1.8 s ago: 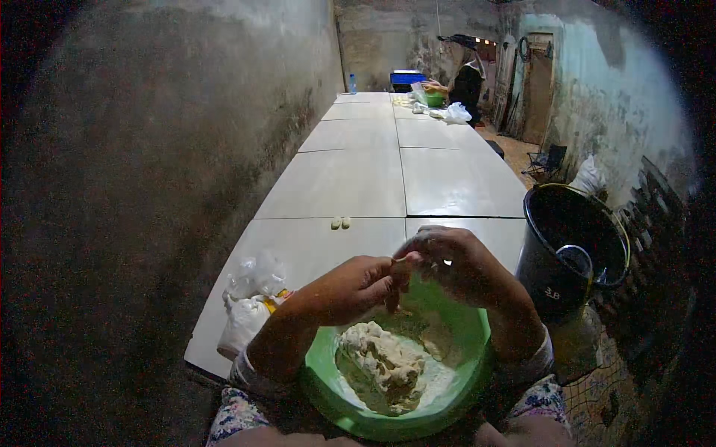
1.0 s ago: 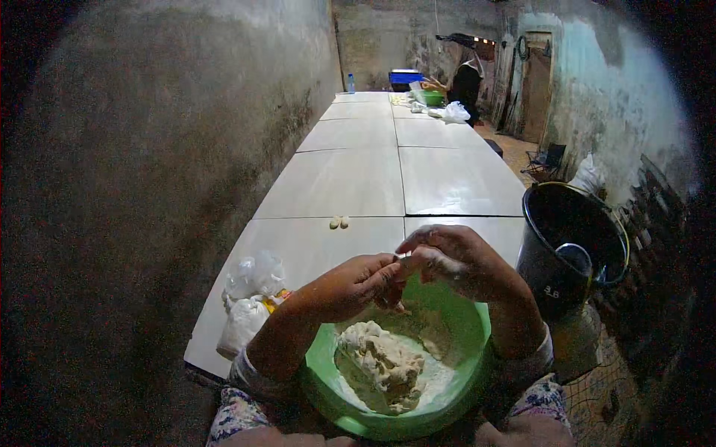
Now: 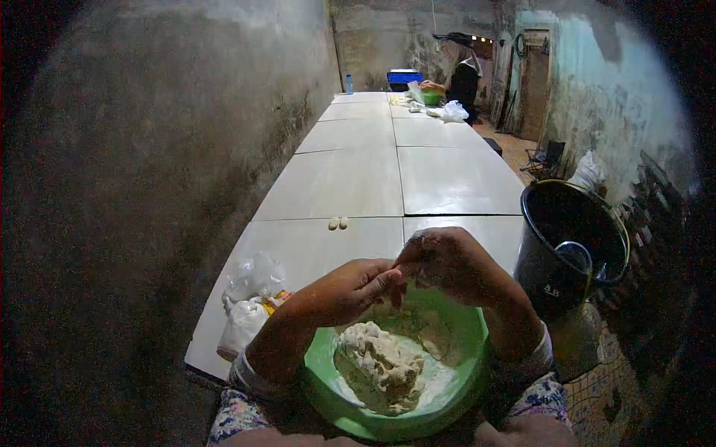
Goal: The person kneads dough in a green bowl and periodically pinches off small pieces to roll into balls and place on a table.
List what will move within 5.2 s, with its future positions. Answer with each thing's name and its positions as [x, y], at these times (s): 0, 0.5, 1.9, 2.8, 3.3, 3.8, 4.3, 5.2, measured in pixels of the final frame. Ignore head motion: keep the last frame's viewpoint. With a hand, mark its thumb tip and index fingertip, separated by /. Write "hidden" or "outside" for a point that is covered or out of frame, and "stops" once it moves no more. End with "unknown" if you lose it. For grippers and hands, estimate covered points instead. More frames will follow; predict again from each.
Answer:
left hand: [400, 271]/[403, 287] [398, 274]/[395, 293] [397, 277]/[401, 280] [388, 271]/[398, 271] [386, 267]/[396, 265] [383, 257]/[395, 264] [387, 262]/[394, 260] [397, 262]/[395, 266]
right hand: [408, 269]/[406, 265] [407, 271]/[404, 267] [406, 267]/[405, 264] [407, 288]/[392, 258] [405, 283]/[395, 259] [409, 264]/[397, 248] [404, 274]/[392, 249] [405, 258]/[396, 253]

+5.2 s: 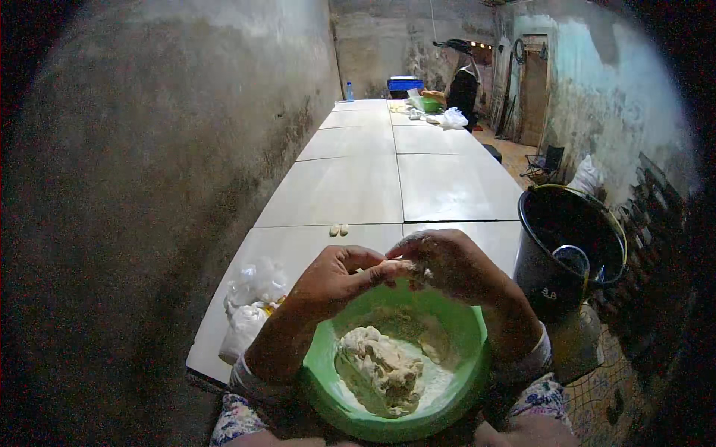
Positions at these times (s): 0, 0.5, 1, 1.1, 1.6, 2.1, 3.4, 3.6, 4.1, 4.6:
small dough ball: [401, 266] [399, 255] [392, 250] [395, 248] [393, 257] [393, 255] [397, 270] [401, 266] [405, 264] [398, 263]
left hand: [395, 268]/[394, 272] [387, 259]/[388, 261] [387, 263]/[392, 262] [387, 261]/[393, 260] [386, 252]/[390, 253] [391, 268]/[399, 263] [389, 271]/[401, 280] [393, 267]/[404, 279] [394, 263]/[403, 277] [386, 261]/[396, 274]
right hand: [403, 264]/[395, 259] [411, 245]/[394, 238] [403, 261]/[393, 234] [405, 256]/[396, 231] [403, 269]/[394, 240] [397, 274]/[392, 247] [415, 281]/[405, 267] [407, 280]/[400, 266] [403, 263]/[398, 258] [402, 273]/[389, 254]

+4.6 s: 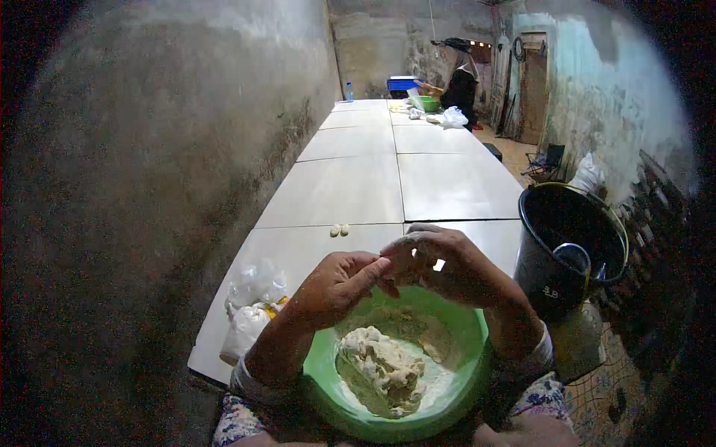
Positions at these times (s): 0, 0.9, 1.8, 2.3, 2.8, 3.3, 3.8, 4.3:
left hand: [385, 261]/[396, 274] [372, 251]/[399, 268] [382, 260]/[400, 269] [393, 264]/[405, 272] [395, 269]/[401, 282] [396, 276]/[399, 285] [398, 267]/[404, 286] [387, 269]/[398, 282]
right hand: [401, 273]/[389, 254] [407, 276]/[400, 257] [404, 269]/[390, 254] [403, 266]/[402, 259] [406, 261]/[404, 265] [399, 263]/[397, 258] [400, 255]/[394, 259] [392, 278]/[377, 257]

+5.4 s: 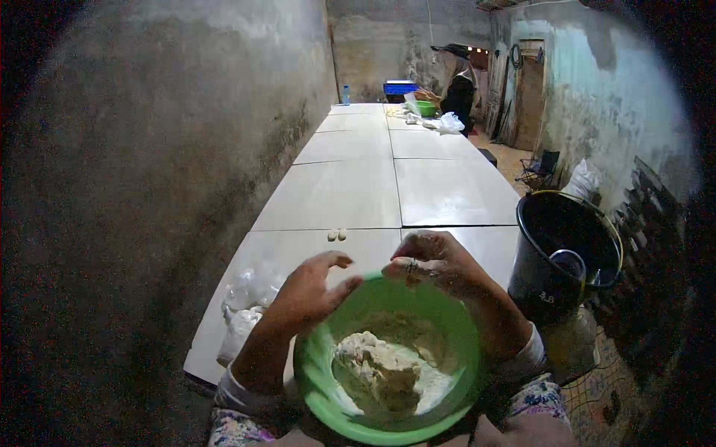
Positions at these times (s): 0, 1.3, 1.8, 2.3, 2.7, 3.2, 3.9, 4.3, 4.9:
small dough ball: [393, 269] [367, 231] [359, 234] [352, 237] stops
green plastic bowl: [388, 358] [372, 353] [368, 354] [372, 361] [377, 363] [381, 372] stops
large lump of dough: [377, 372] [377, 372] [377, 372] [377, 372] [377, 372] [370, 385] [375, 390] stops
left hand: [360, 278]/[348, 264] [319, 309]/[330, 283] [317, 309]/[329, 283] [318, 308]/[331, 284] [323, 309]/[338, 287] [323, 319]/[332, 296] [331, 312]/[329, 295] stops
right hand: [398, 263]/[399, 262] [370, 224]/[371, 220] [363, 230]/[363, 228] [390, 201]/[389, 195] [382, 340]/[372, 327] [386, 375]/[379, 369] [383, 375]/[371, 366] [385, 371]/[375, 358] [391, 369]/[381, 363]

